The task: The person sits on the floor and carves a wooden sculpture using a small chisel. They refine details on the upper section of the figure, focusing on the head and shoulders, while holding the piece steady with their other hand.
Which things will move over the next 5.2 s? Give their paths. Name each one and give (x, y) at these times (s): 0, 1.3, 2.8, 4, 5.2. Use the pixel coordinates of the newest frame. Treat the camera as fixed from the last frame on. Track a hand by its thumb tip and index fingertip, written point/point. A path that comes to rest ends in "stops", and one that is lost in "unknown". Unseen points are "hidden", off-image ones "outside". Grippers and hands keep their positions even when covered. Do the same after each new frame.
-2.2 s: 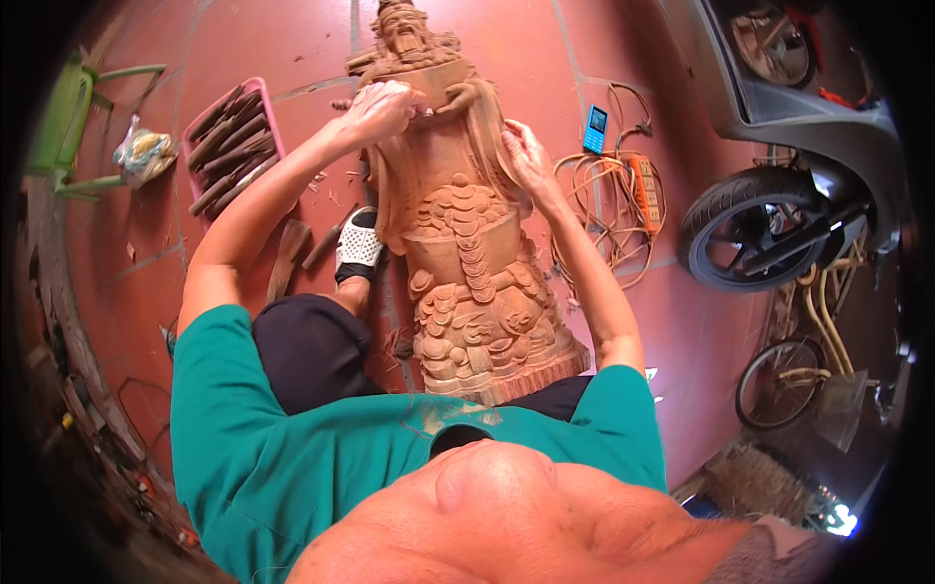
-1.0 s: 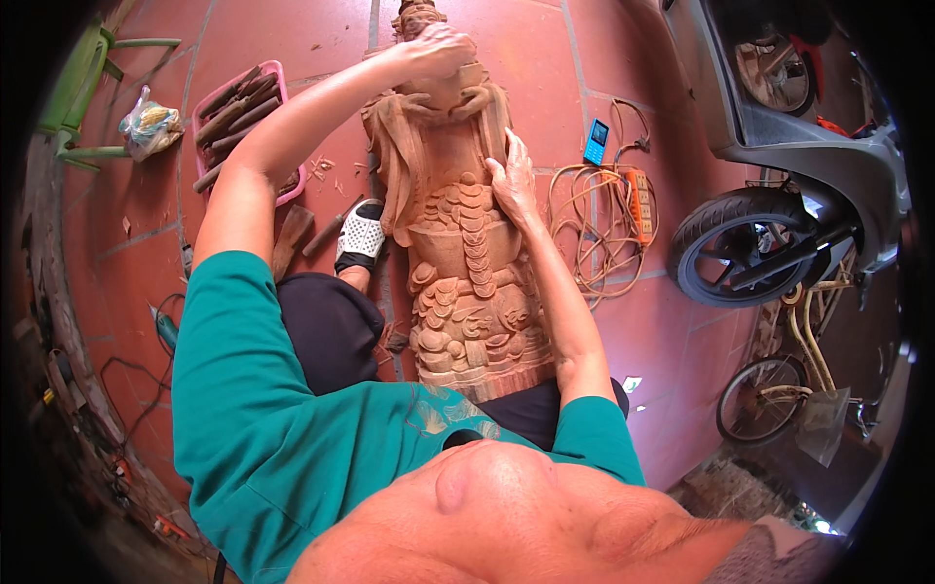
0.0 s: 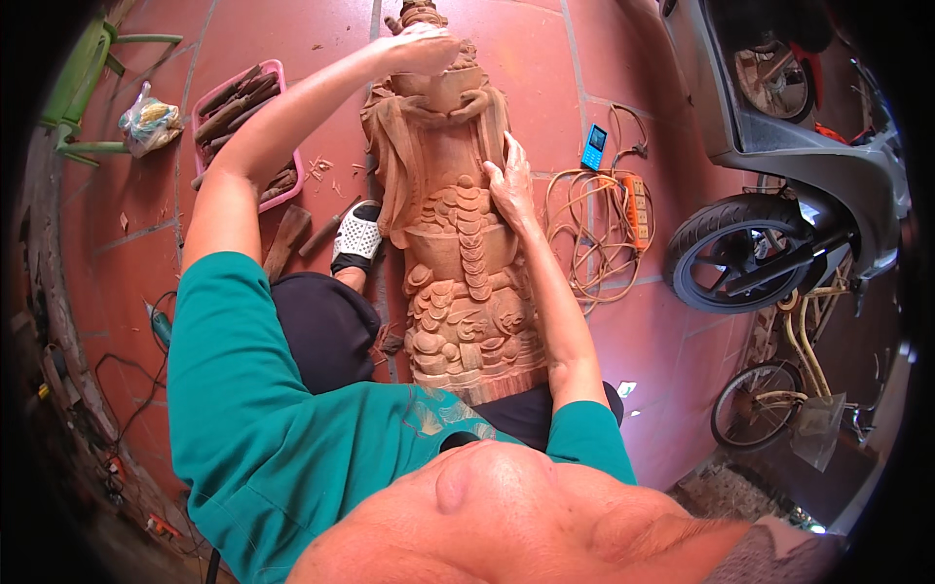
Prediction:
small wood-handled chisel: (424, 53) (395, 38) (383, 40) (368, 65) (361, 60)
left hand: (426, 60)/(428, 66) (414, 46)/(425, 46) (409, 46)/(411, 43) (386, 58)/(399, 61) (375, 59)/(386, 56)

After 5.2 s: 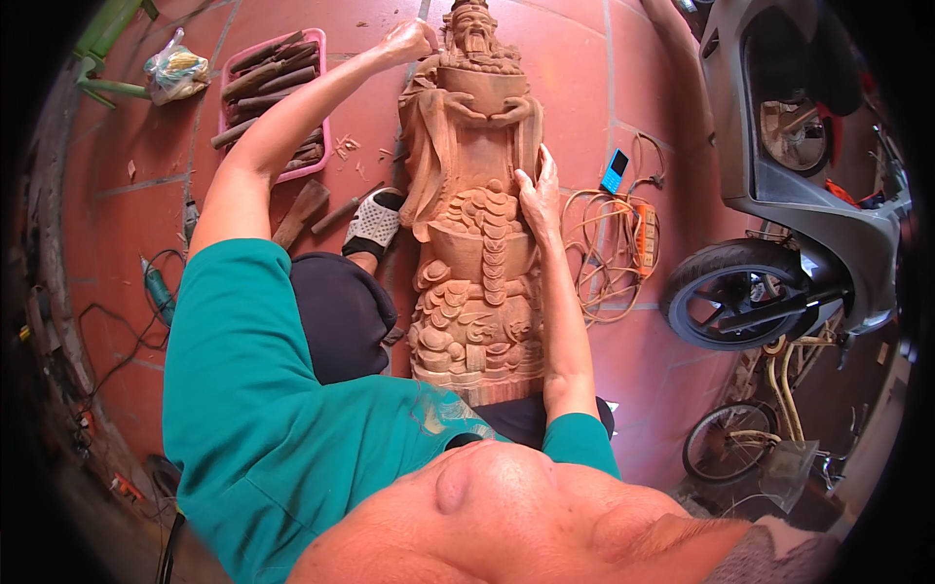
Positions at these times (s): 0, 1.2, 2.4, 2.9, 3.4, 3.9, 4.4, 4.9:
small wood-handled chisel: (412, 48) (427, 65) (407, 72) (405, 70) (403, 59) (415, 79) stops
left hand: (426, 50)/(437, 50) (431, 59)/(442, 60) (418, 73)/(429, 76) (429, 72)/(436, 73) (419, 58)/(420, 58) (422, 82)/(421, 83) (437, 70)/(446, 71) (430, 68)/(440, 68)
right hand: (518, 172)/(544, 146) (523, 177)/(548, 151) (526, 176)/(549, 152) (528, 176)/(550, 151) (531, 178)/(553, 153) (537, 188)/(559, 166) (534, 182)/(555, 159) (532, 178)/(552, 155)

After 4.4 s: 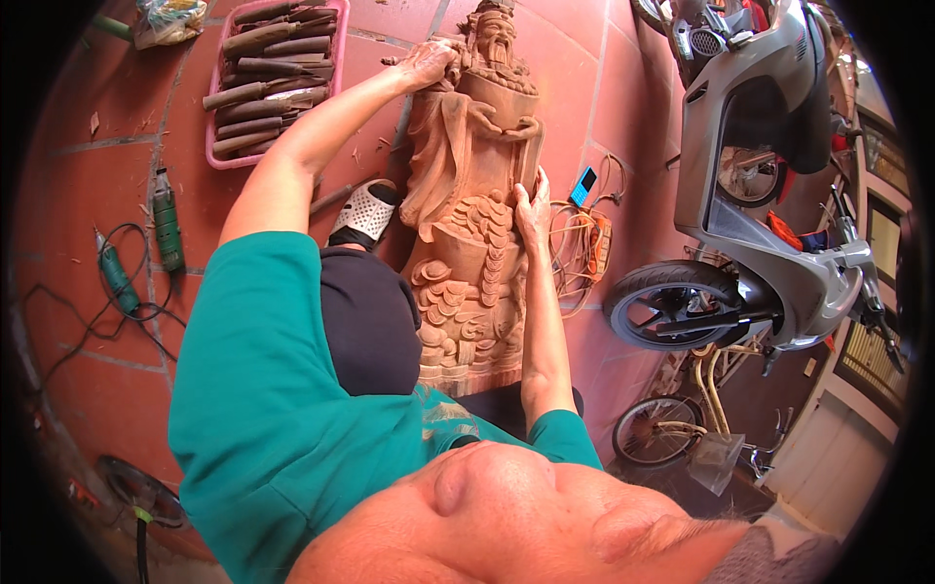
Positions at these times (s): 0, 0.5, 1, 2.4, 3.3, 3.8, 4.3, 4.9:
small wood-handled chisel: (418, 63) (415, 61) (417, 42) (423, 45) (426, 48) (413, 60) (401, 44) (398, 62)
left hand: (443, 62)/(451, 65) (438, 59)/(446, 61) (437, 40)/(444, 41) (444, 46)/(448, 49) (438, 57)/(439, 56) (429, 64)/(434, 62) (422, 52)/(423, 51) (429, 72)/(429, 68)

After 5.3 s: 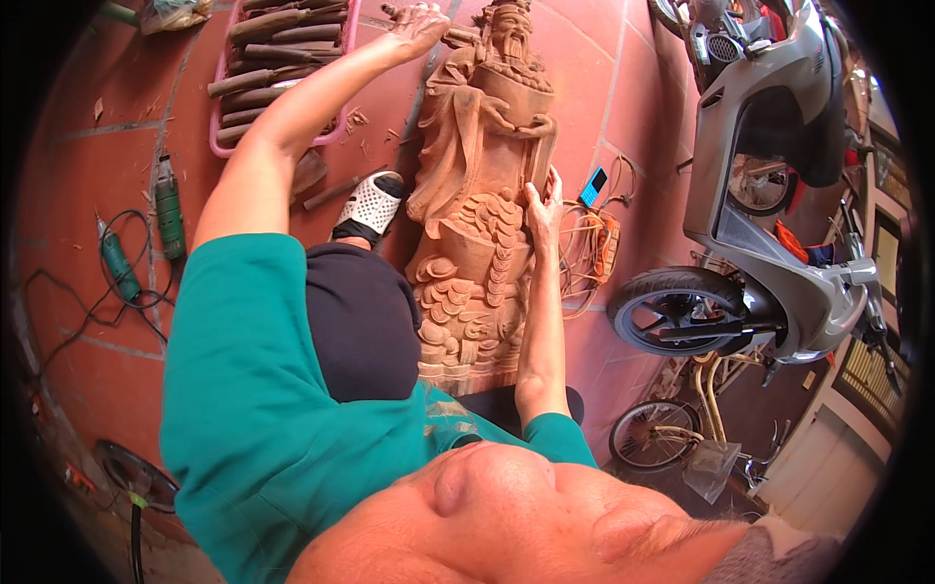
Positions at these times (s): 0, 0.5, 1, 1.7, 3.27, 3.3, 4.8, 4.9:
small wood-handled chisel: (412, 23) (411, 34) (409, 43) (407, 54) (398, 57) (402, 60) (381, 51) (390, 52)
left hand: (436, 27)/(436, 29) (433, 36)/(432, 36) (423, 59)/(437, 62) (427, 67)/(430, 70) (421, 62)/(428, 66) (426, 63)/(434, 68) (396, 61)/(395, 63) (410, 57)/(416, 58)

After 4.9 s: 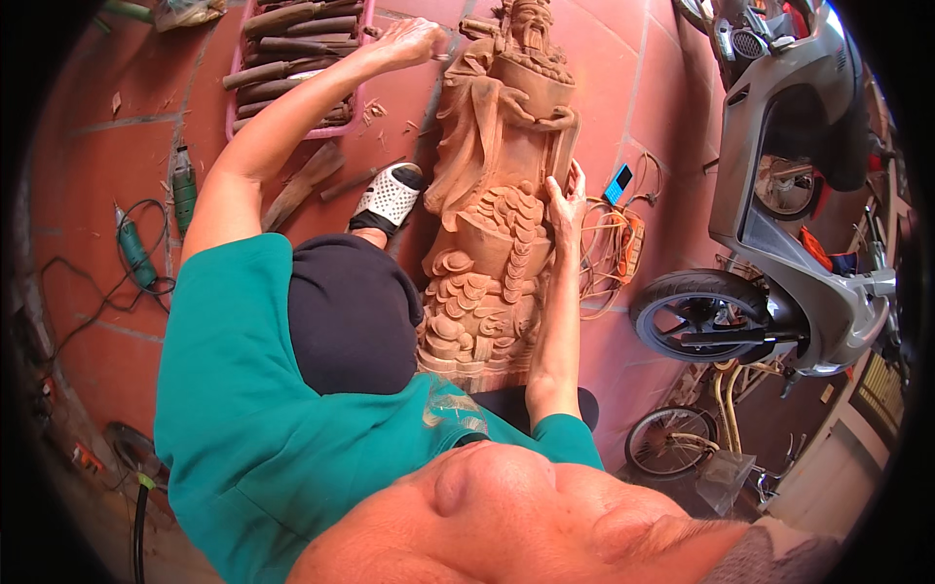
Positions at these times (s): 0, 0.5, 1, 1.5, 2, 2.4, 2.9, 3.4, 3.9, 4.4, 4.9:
small wood-handled chisel: (406, 44) (404, 60) (403, 75) (396, 93) (385, 112) (409, 96) (426, 96) (426, 94) (427, 95) (427, 95) (417, 102)
left hand: (427, 49)/(433, 50) (429, 59)/(432, 56) (424, 74)/(427, 74) (422, 86)/(422, 84) (420, 101)/(419, 100) (424, 83)/(421, 80) (460, 89)/(455, 88) (458, 87)/(455, 84) (455, 89)/(451, 84) (450, 90)/(447, 84) (443, 96)/(443, 90)

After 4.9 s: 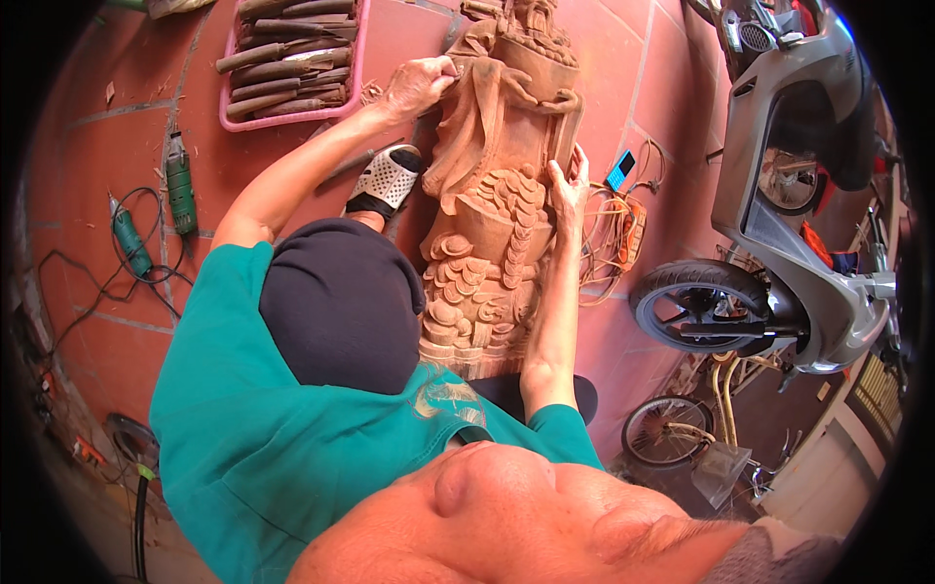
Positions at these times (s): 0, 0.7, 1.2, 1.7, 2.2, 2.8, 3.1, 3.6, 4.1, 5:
small wood-handled chisel: (419, 83) (393, 97) (406, 84) (424, 74) (427, 76) (420, 77) (395, 89) (398, 54) (409, 45) (420, 52)
left hand: (446, 77)/(446, 71) (425, 91)/(425, 87) (440, 83)/(441, 79) (455, 64)/(453, 59) (455, 67)/(451, 65) (451, 71)/(449, 66) (423, 82)/(421, 80) (427, 50)/(422, 48) (438, 46)/(437, 44) (448, 50)/(445, 46)

